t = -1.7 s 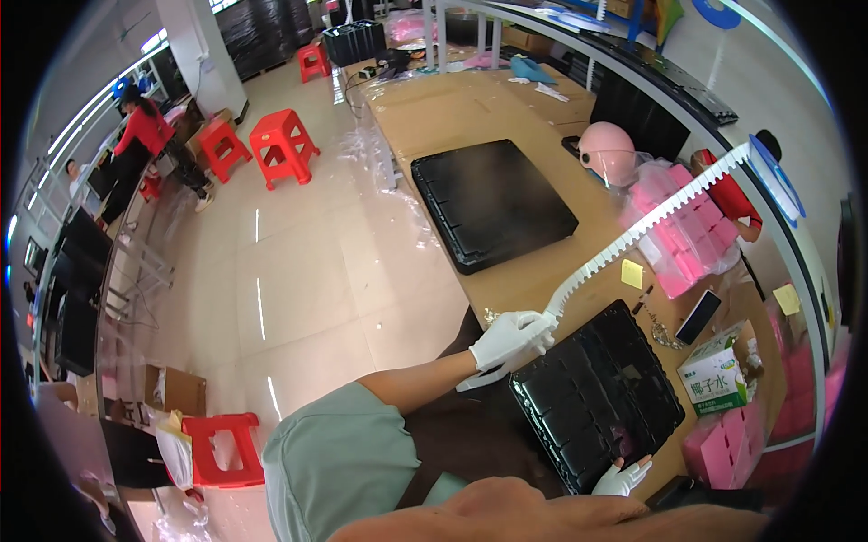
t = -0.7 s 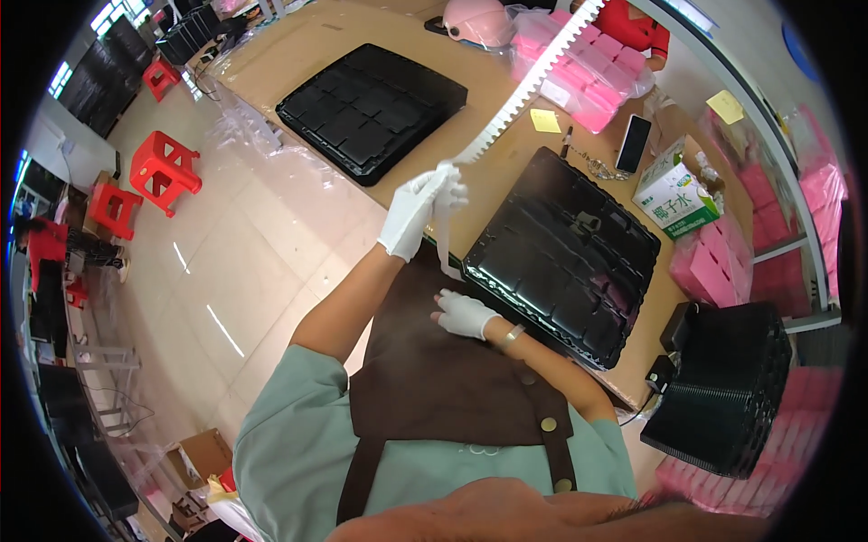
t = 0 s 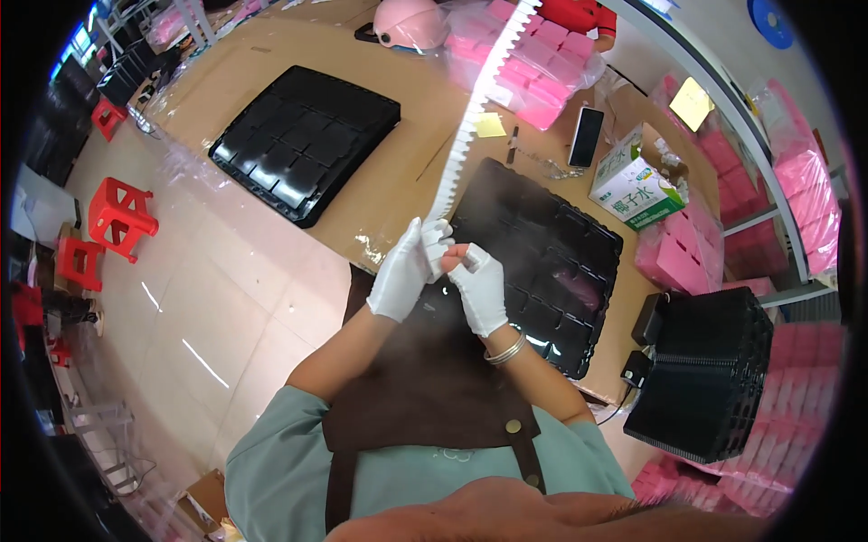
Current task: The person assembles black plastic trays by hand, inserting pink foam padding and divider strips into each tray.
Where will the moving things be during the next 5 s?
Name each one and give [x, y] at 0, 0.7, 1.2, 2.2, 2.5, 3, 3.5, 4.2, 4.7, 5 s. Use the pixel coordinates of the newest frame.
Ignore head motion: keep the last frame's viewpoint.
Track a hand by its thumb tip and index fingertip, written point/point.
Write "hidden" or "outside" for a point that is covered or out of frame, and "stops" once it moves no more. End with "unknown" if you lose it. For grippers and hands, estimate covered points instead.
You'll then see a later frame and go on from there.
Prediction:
long white strip of adhesive tabs: [472, 115] [446, 112] [436, 130] [426, 147] [397, 140] [385, 146] [414, 144] [444, 133] [454, 135] [460, 143]
small white adhesive tab: hidden hidden hidden hidden [452, 280] [445, 299] hidden hidden hidden hidden
small white adhesive tab: hidden hidden hidden hidden hidden hidden [442, 273] [602, 251] [603, 247] [604, 244]
left hand: [423, 228]/[443, 227] [409, 231]/[418, 233] [424, 231]/[434, 235] [437, 239]/[445, 243] [413, 238]/[420, 242] [400, 239]/[409, 242] [424, 245]/[432, 244] [430, 240]/[440, 243] [456, 251]/[462, 254] [459, 263]/[465, 264]
right hand: [442, 259]/[443, 256] [505, 178]/[505, 178] [499, 180]/[519, 159] [461, 277]/[466, 273] [457, 282]/[462, 277] [451, 294]/[456, 285] [446, 278]/[447, 272] [613, 246]/[612, 247] [568, 239]/[583, 227] [470, 279]/[472, 274]

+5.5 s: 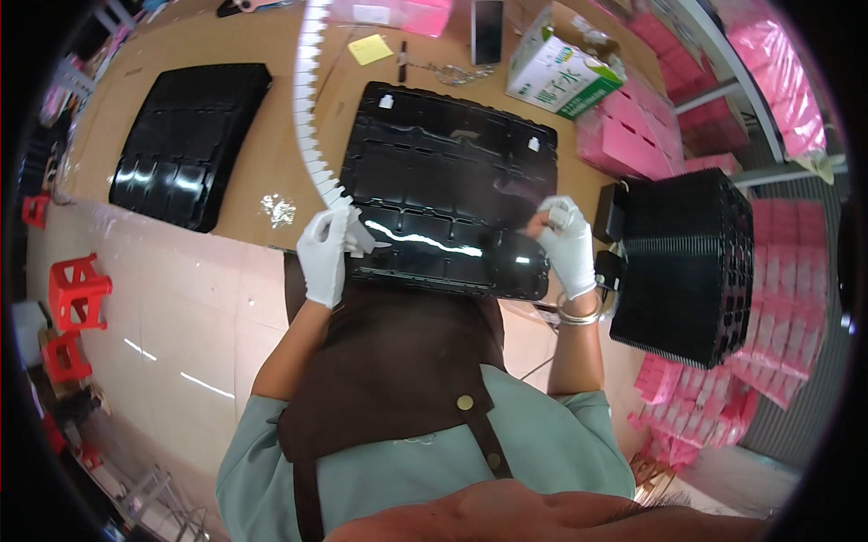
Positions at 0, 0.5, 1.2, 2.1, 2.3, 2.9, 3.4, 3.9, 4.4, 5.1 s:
long white strip of adhesive tabs: [305, 102] [325, 100] [323, 92] [326, 78] [329, 69] [329, 63] [309, 70] [294, 77] [299, 88] [304, 92]
left hand: [342, 212]/[350, 215] [346, 214]/[356, 212] [339, 213]/[350, 216] [341, 217]/[351, 219] [344, 221]/[353, 223] [348, 224]/[357, 226] [331, 234]/[341, 231] [301, 238]/[312, 232] [308, 232]/[319, 229] [316, 234]/[325, 229]
right hand: [536, 234]/[538, 231] [525, 271]/[532, 268] [540, 275]/[533, 278] [555, 171]/[549, 167] [550, 144]/[547, 141] [551, 149]/[548, 149] [409, 105]/[408, 102] [407, 106]/[410, 105] [417, 109]/[414, 109] [416, 112]/[416, 113]

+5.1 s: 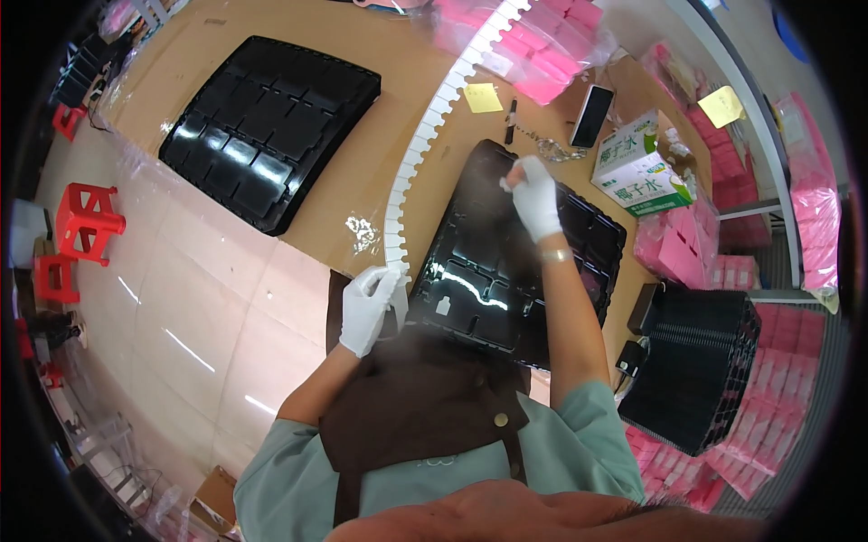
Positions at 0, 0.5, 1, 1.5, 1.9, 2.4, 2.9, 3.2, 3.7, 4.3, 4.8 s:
long white strip of adhesive tabs: [426, 130] [426, 148] [416, 151] [501, 112] stops
pink slotted foam sheet: [677, 241] [677, 241] [677, 241] [677, 241] [691, 236] [622, 257] [529, 266] [513, 260] [553, 267] [583, 234] [533, 262]
small white adhesive tab: [443, 306] [443, 305] [490, 287] hidden hidden hidden hidden hidden hidden hidden hidden
left hand: [396, 275]/[404, 271] [397, 260]/[404, 258] [390, 289]/[382, 270] [370, 281]/[360, 261] [366, 242]/[359, 224] [522, 265]/[532, 267] [471, 239]/[479, 247] [450, 246]/[445, 248] [461, 238]/[457, 241] [505, 184]/[497, 192] [459, 269]/[443, 222]
right hand: [513, 177]/[513, 179] [455, 304]/[451, 302] [505, 281]/[504, 283] [684, 163]/[687, 161] [670, 242]/[670, 243] [583, 269]/[580, 268] [592, 297]/[594, 295] [550, 287]/[568, 286] [637, 293]/[633, 290] [659, 266]/[653, 264] [586, 313]/[594, 304]

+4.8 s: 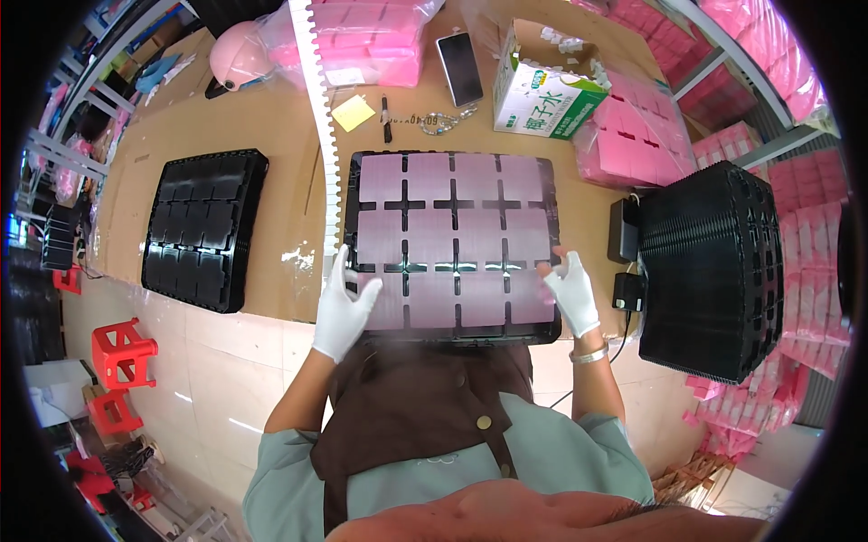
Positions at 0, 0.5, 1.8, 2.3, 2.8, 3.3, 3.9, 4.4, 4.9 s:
left hand: [372, 282]/[343, 247] [368, 313]/[344, 270] [409, 201]/[382, 166] [410, 193]/[384, 164] [367, 341]/[374, 313] [360, 352]/[366, 332] [350, 291]/[326, 257] [364, 297]/[339, 243] [319, 263]/[298, 231]
right hand: [541, 267]/[553, 252] [542, 298]/[552, 278] [491, 241]/[525, 192] [495, 206]/[526, 169] [525, 347]/[526, 320] [555, 333]/[556, 321] [510, 298]/[540, 286] [513, 294]/[540, 289] [269, 411]/[271, 403]

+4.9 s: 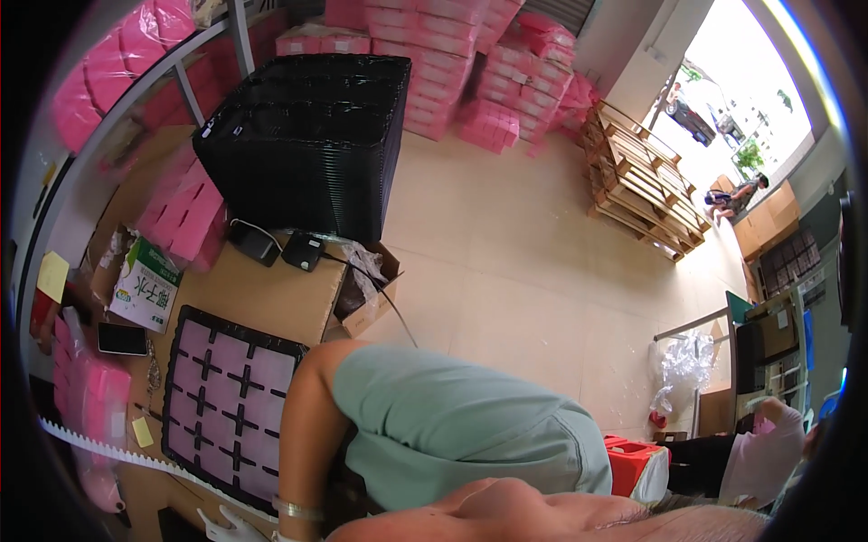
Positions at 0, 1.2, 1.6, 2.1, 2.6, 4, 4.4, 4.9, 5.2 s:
long white strip of adhesive tabs: [142, 461] [142, 461] [142, 461] [142, 461] [142, 461] [142, 461] [142, 461] [149, 474] [137, 527]
black plastic tray: [233, 406] [233, 406] [233, 406] [223, 414] hidden outside stops
left hand: [222, 506]/[198, 510] [238, 486]/[217, 481] [250, 489]/[236, 493] [255, 490]/[251, 497] unknown
right hand: outside outside outside outside outside [253, 420]/[224, 445] [221, 494]/[191, 507] [233, 494]/[230, 521] [175, 448]/[189, 444]

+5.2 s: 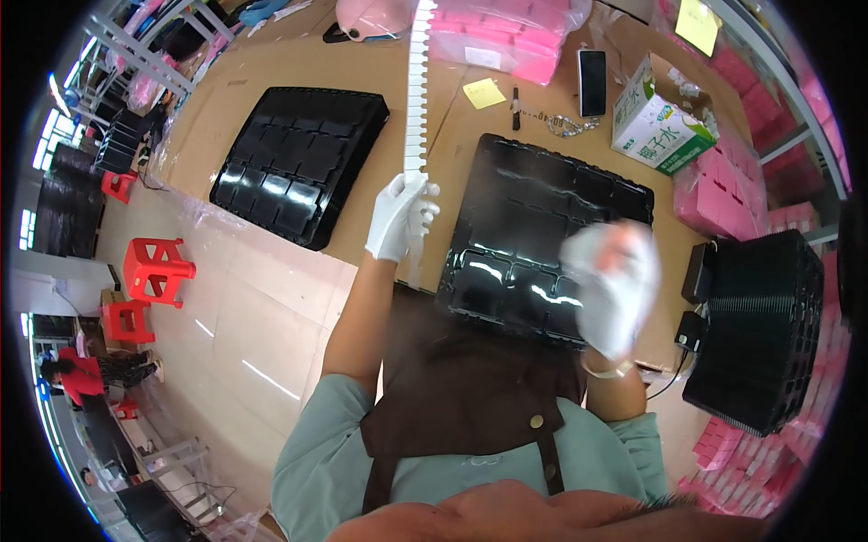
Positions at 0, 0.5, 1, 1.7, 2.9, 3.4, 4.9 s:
long white strip of adhesive tabs: [416, 108] [378, 96] [356, 85] [375, 99] [409, 124] [476, 94] [531, 167]
small white adhesive tab: hidden [453, 235] [509, 158] stops
small white adhesive tab: hidden hidden hidden [453, 234] [468, 295] stops
small white adhesive tab: hidden hidden hidden hidden [475, 243] [636, 207] [632, 204]
left hand: [428, 177]/[431, 182] [428, 187]/[436, 191] [413, 205]/[420, 209] [446, 210]/[448, 208] [459, 210]/[470, 212] [463, 206]/[474, 210] [461, 241]/[467, 242]
right hand: [616, 273]/[601, 274] [458, 243]/[461, 240] [515, 159]/[519, 156] [462, 244]/[464, 241] [482, 250]/[485, 248] [638, 206]/[639, 205] [613, 332]/[616, 328]

